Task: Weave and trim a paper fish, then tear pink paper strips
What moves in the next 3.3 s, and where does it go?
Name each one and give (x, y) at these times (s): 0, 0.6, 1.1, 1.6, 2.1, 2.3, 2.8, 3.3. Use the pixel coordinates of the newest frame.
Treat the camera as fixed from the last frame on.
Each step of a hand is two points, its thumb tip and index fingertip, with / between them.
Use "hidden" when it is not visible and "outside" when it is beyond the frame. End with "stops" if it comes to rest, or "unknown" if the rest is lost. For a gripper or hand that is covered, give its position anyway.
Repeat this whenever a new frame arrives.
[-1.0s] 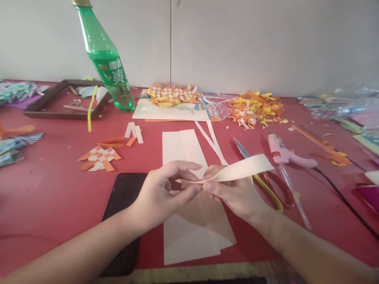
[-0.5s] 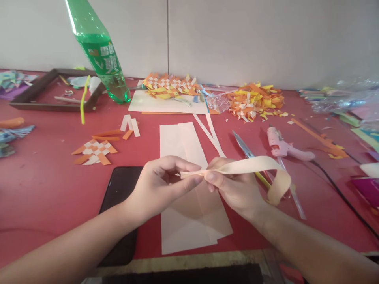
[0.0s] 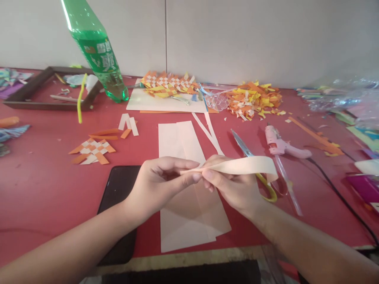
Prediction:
long pale pink paper strip: (244, 166) (247, 165) (249, 169) (250, 169) (248, 161) (261, 149) (247, 149) (247, 145)
left hand: (200, 177)/(203, 168) (200, 174)/(199, 165) (198, 172)/(198, 171) (198, 171)/(194, 169) (194, 170)/(192, 175) (182, 154)/(180, 159) (196, 170)/(194, 171) (195, 166)/(191, 169)
right hand: (203, 171)/(199, 177) (205, 166)/(204, 181) (203, 168)/(201, 182) (202, 167)/(199, 176) (205, 163)/(206, 175) (216, 151)/(219, 163) (206, 166)/(203, 170) (209, 160)/(209, 166)

